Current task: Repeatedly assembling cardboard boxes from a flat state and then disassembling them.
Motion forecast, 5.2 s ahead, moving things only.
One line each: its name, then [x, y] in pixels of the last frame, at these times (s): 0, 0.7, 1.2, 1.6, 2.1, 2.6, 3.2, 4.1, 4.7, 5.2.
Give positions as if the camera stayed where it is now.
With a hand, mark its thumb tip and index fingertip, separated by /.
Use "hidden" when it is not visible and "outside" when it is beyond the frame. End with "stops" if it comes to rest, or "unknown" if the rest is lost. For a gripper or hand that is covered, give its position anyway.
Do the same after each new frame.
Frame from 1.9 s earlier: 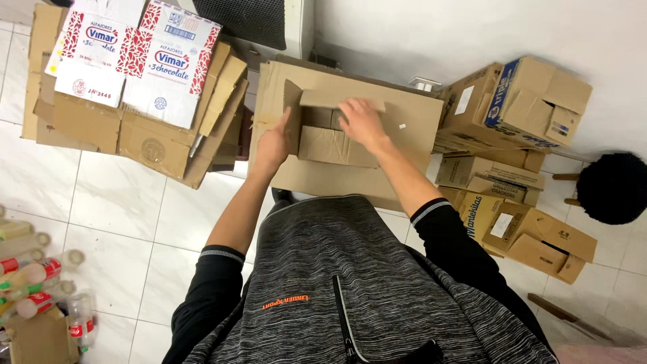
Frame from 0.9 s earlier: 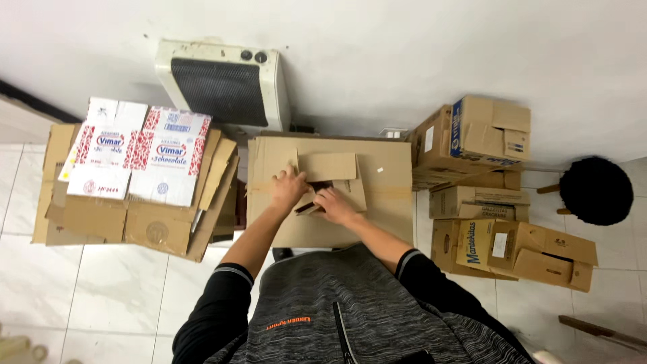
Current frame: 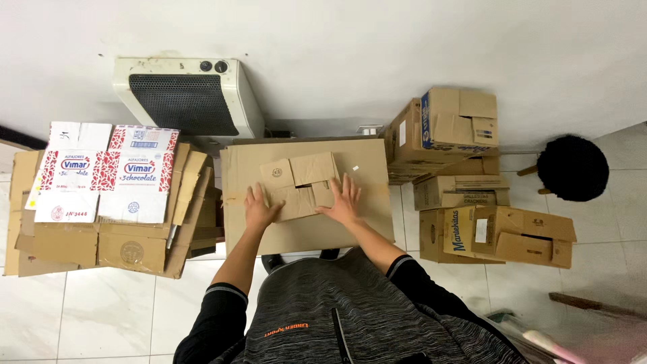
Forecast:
small brown box with red label: [301, 186] [320, 186] [436, 148] [482, 108] [470, 109] [475, 103] stops
white and red Vimar box: [105, 174] [105, 174] [105, 174] [105, 174] [105, 174] [105, 174] [105, 174] [105, 174] [143, 168] [138, 177]
left hand: [284, 203]/[257, 183] [311, 209]/[290, 195] [416, 169]/[393, 148] [478, 122]/[445, 112] [463, 120]/[435, 115] [399, 170]/[381, 168] [316, 349]/[323, 358] [181, 313]/[191, 308] [80, 185]/[62, 181] [32, 175]/[52, 181]
right hand: [315, 208]/[331, 177] [348, 201]/[366, 200] [472, 169]/[478, 174] [524, 125]/[520, 137] [510, 118]/[506, 126] [533, 135]/[529, 137] [390, 260]/[392, 265] [227, 240]/[234, 243] [147, 183]/[167, 175] [147, 168]/[169, 170]

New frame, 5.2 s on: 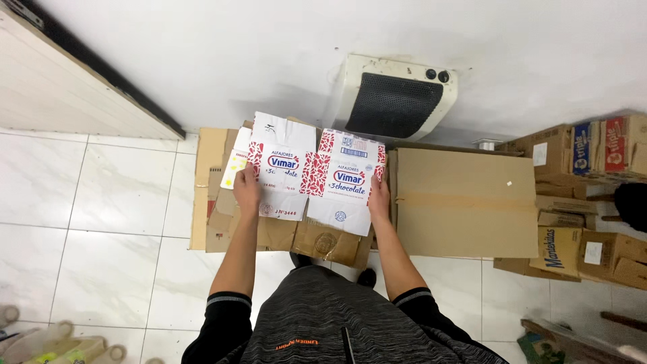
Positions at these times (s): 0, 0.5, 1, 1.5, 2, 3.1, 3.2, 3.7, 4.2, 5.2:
white and red Vimar box: [311, 174] [364, 178] [438, 207] [473, 190] [473, 185] [482, 192] [477, 191] [484, 188] stops
left hand: [250, 166]/[252, 171] [289, 185]/[293, 177] [425, 207]/[420, 197] [494, 171]/[482, 164] [503, 153]/[489, 144] [513, 208]/[496, 179] [507, 208]/[495, 180] [521, 217]/[522, 197] [508, 204]/[495, 192] [499, 197]/[479, 174]
right hand: [369, 174]/[370, 176] [453, 212]/[437, 193] [500, 255]/[506, 235] [499, 233]/[516, 228] [495, 217]/[508, 205] [529, 170]/[541, 146] [519, 168]/[521, 147] [498, 222]/[491, 194] [505, 230]/[501, 210] [509, 213]/[513, 194]

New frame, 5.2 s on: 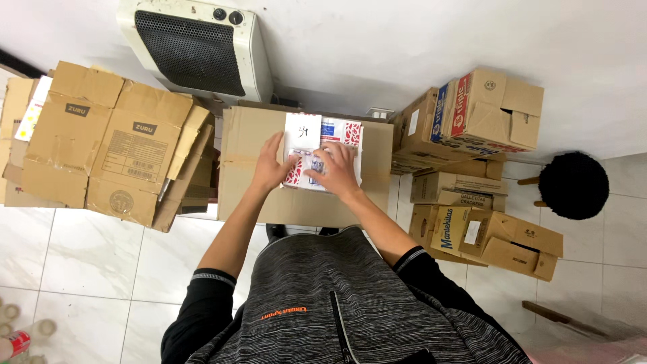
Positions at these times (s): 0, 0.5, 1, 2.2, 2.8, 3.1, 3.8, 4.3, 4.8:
white and red Vimar box: [322, 152] [319, 145] [323, 143] [317, 159] [310, 163] [311, 163] stops
left hand: [298, 156]/[283, 131] [307, 156]/[287, 134] [297, 166]/[287, 145] [290, 161]/[308, 139] [271, 167]/[262, 142] [262, 163]/[257, 136] [284, 170]/[286, 158] [295, 163]/[304, 153] [289, 170]/[273, 154]
right hand: [302, 173]/[314, 153] [346, 156]/[358, 151] [360, 151]/[356, 149] [337, 182]/[351, 173] [323, 157]/[322, 132] [307, 162]/[310, 157] [291, 200]/[295, 178] [290, 197]/[304, 170] [332, 178]/[357, 170]

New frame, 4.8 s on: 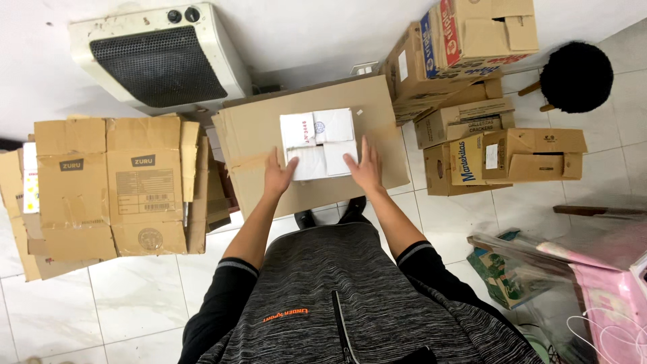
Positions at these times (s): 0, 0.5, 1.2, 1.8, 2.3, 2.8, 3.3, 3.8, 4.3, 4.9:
white and red Vimar box: [318, 145] [355, 87] outside [489, 1] outside stops
brown ZURU cardboard box: [109, 187] [109, 187] [109, 187] [109, 187] [109, 187] [109, 187] [109, 187] [109, 187] [165, 175] [157, 176]
left hand: [297, 157]/[276, 147] [338, 119]/[321, 100] [511, 3]/outside outside [400, 130]/[386, 129] [323, 287]/[321, 293] [283, 306]/[294, 310] [146, 258]/[156, 256] [79, 198]/[55, 195] [17, 201]/[40, 206]
right hand: [343, 151]/[363, 134] [399, 111]/[403, 101] [547, 9]/[532, 22] [556, 4]/[534, 14] [540, 57]/[522, 84] [362, 189]/[380, 194] [295, 204]/[309, 204] [188, 211]/[195, 200] [161, 186]/[188, 166] [149, 173]/[170, 161]

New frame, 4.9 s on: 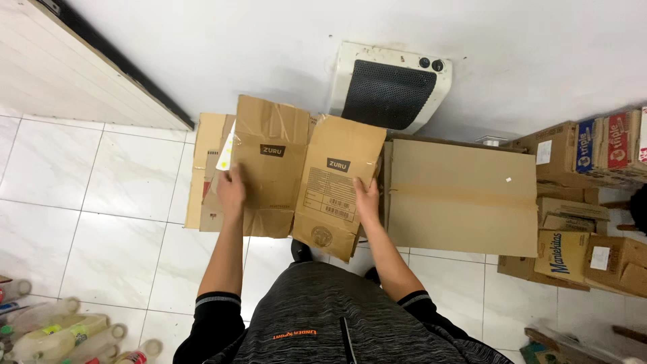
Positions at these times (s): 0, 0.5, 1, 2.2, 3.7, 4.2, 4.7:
brown ZURU cardboard box: [301, 177] [391, 184] [456, 189] [500, 167] [519, 173] [537, 175] [522, 176]
left hand: [234, 164]/[234, 173] [295, 189]/[304, 187] [403, 160]/[379, 151] [478, 146]/[464, 120] [519, 193]/[526, 150] [541, 185]/[553, 152] [521, 213]/[536, 184]
right hand: [351, 179]/[361, 174] [470, 199]/[465, 183] [524, 216]/[523, 207] [525, 201]/[537, 180] [582, 201]/[578, 191] [558, 219]/[541, 197] [542, 163]/[539, 144]

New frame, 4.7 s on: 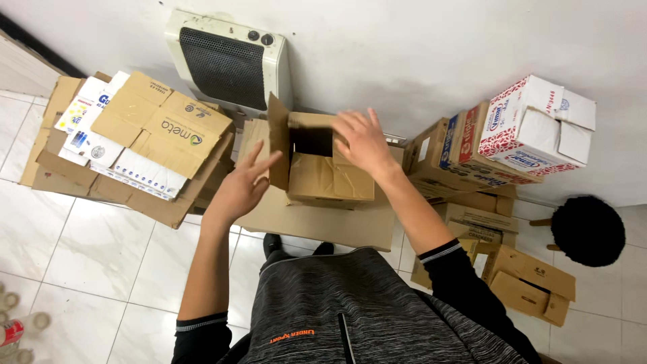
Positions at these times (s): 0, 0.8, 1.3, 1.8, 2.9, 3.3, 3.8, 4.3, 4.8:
brown ZURU cardboard box: [323, 157] [318, 160] [333, 161] [342, 159] [329, 153] [316, 134] [330, 140] [328, 153] [324, 158]
left hand: [264, 182]/[281, 153] [284, 165]/[283, 142] [311, 162]/[328, 127] [315, 146]/[324, 134] [275, 133]/[284, 133] [280, 156]/[276, 138] [284, 186]/[283, 167] [285, 185]/[293, 142] [300, 169]/[294, 155]
right hand: [337, 143]/[329, 123] [308, 199]/[315, 167] [315, 194]/[319, 167] [309, 179]/[315, 151] [389, 163]/[373, 158] [347, 163]/[355, 163] [339, 198]/[355, 180] [337, 197]/[373, 170] [353, 186]/[364, 184]

